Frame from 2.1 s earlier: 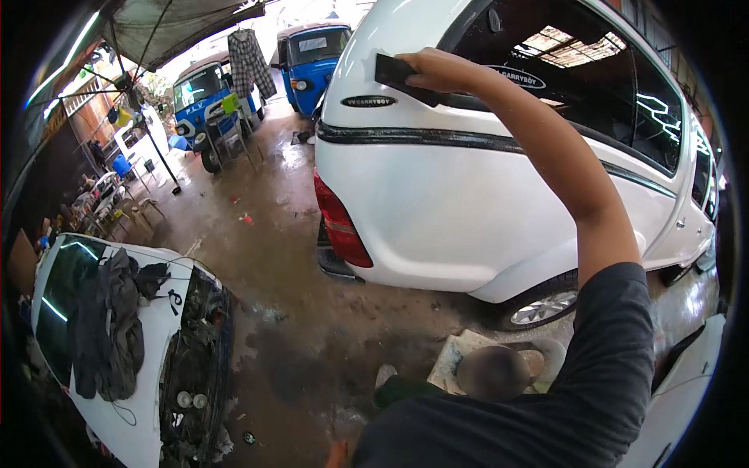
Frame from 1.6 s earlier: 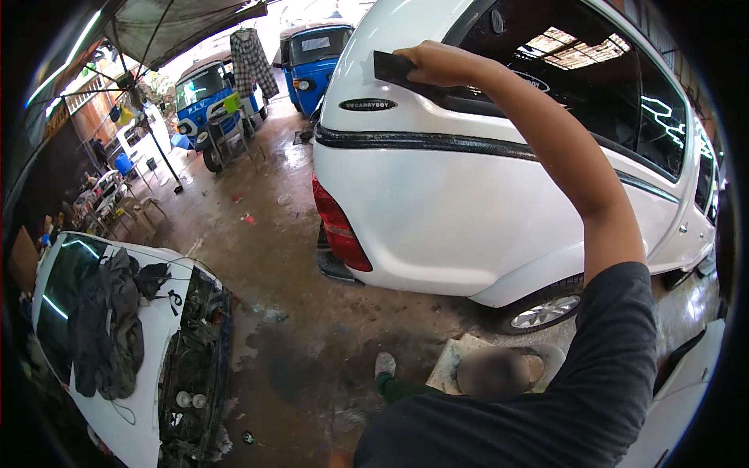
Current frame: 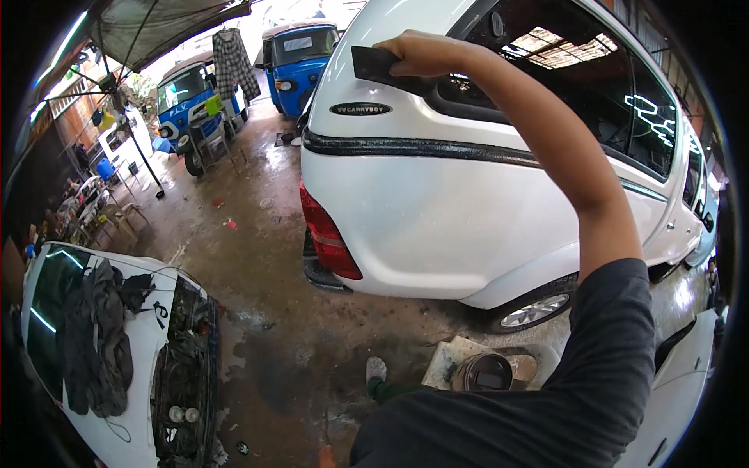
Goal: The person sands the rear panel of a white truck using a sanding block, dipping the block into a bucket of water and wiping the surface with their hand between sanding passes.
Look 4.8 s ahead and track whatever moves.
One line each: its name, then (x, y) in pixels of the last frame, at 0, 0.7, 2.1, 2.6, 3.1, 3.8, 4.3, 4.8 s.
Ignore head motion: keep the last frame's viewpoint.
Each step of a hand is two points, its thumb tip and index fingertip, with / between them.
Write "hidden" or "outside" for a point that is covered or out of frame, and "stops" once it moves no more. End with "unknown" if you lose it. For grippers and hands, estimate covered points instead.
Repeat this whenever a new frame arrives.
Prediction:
flat dark rectangular sanding block: (390, 69) (374, 77) (358, 256) (302, 98) (351, 79) (359, 70) (371, 80) (372, 83)
left hand: (336, 449)/(330, 444) (341, 455)/(336, 448) (387, 294)/(367, 244) (308, 101)/(306, 92) (349, 76)/(353, 68) (358, 69)/(369, 62) (372, 74)/(386, 68) (371, 74)/(383, 68)
right hand: (399, 67)/(374, 54) (388, 78)/(364, 70) (366, 293)/(362, 250) (352, 282)/(344, 251) (340, 327)/(344, 303) (363, 346)/(367, 323) (370, 349)/(373, 326) (371, 348)/(373, 326)

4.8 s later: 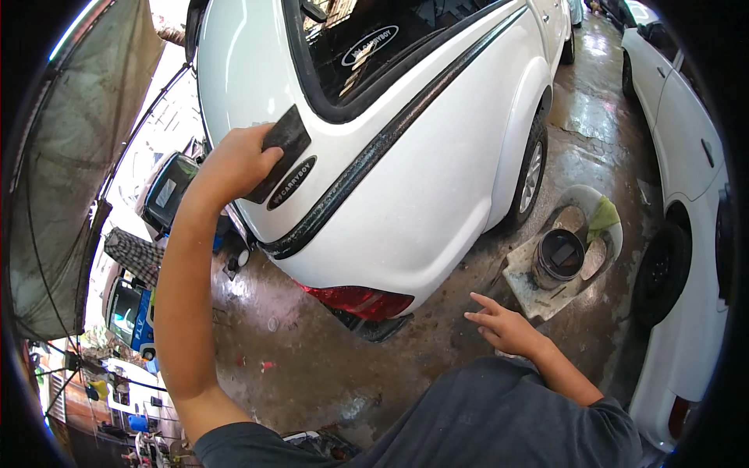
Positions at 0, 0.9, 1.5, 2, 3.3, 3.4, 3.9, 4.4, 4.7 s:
flat dark rectangular sanding block: (277, 153) (267, 152) (261, 142) hidden (278, 135) (258, 114) (246, 126) (246, 136) (243, 135)
left hand: (271, 147)/(272, 133) (263, 149)/(263, 135) (264, 146)/(263, 133) (272, 155)/(265, 139) (270, 164)/(270, 158) (256, 148)/(255, 147) (263, 150)/(245, 146) (263, 157)/(247, 158) (263, 155)/(248, 157)
right hand: (485, 333)/(469, 319) (484, 335)/(468, 321) (485, 337)/(469, 323) (485, 334)/(472, 315) (315, 144)/(314, 131) (293, 120)/(288, 102) (283, 116)/(265, 89) (278, 121)/(260, 98) (277, 119)/(258, 97)

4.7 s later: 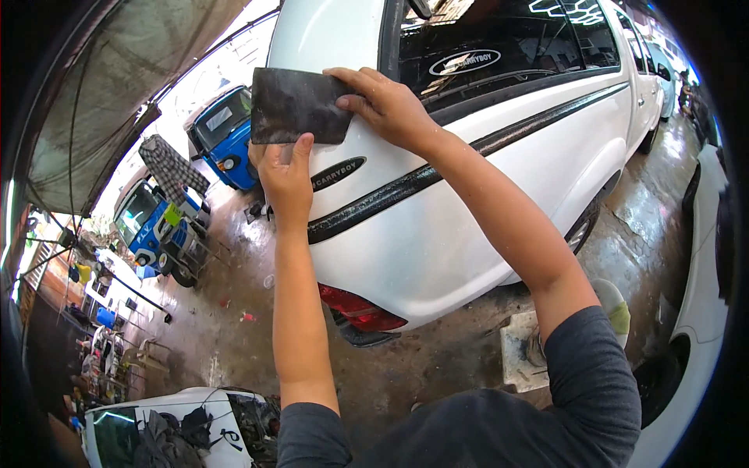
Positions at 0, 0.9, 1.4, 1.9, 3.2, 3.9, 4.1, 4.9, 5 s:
left hand: (313, 135)/(299, 130) (317, 136)/(303, 137) (316, 135)/(297, 140) (317, 133)/(300, 132) (325, 140)/(310, 139) (320, 137)/(305, 137) (323, 139)/(308, 136) (323, 140)/(307, 145) (321, 138)/(305, 148)

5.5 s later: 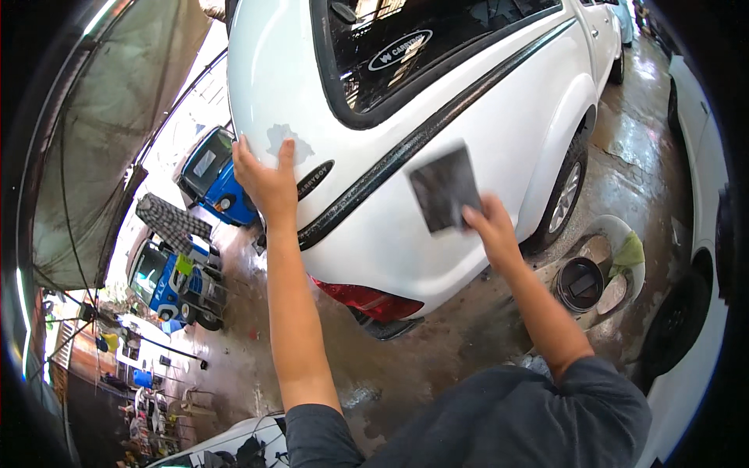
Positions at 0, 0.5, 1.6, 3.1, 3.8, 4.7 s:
flat dark rectangular sanding block: (446, 190) (504, 303) (300, 158) (303, 153) (305, 146) (295, 144)
left hand: (295, 142)/(242, 138) (317, 157)/(252, 133) (285, 186)/(260, 167) unknown
right hand: (467, 211)/(465, 204) (499, 324)/(493, 310) (345, 178)/(338, 144) (348, 171)/(339, 145) (346, 170)/(341, 144) (337, 170)/(342, 159)

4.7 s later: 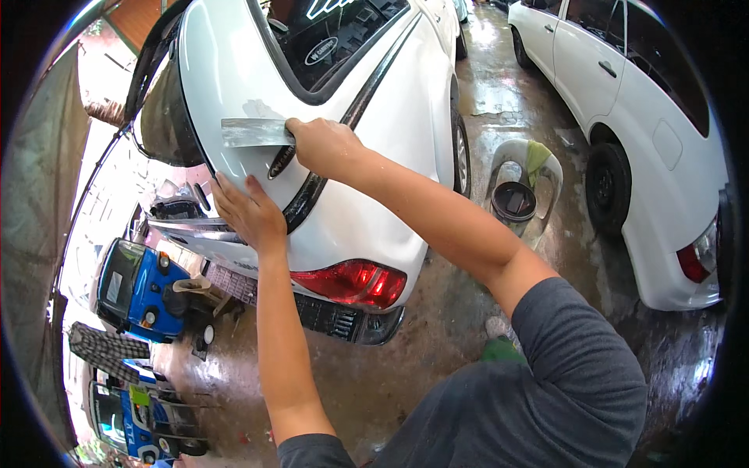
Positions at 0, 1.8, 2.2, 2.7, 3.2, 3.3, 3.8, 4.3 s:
flat dark rectangular sanding block: (259, 132) (418, 268) (442, 239) (375, 159) (291, 114) (294, 111) (286, 110) (273, 127)
right hand: (307, 142)/(304, 137) (414, 295)/(416, 298) (450, 243)/(438, 238) (378, 159)/(365, 153) (291, 109)/(267, 112) (292, 107)/(269, 110) (288, 106)/(259, 114) (271, 118)/(246, 128)

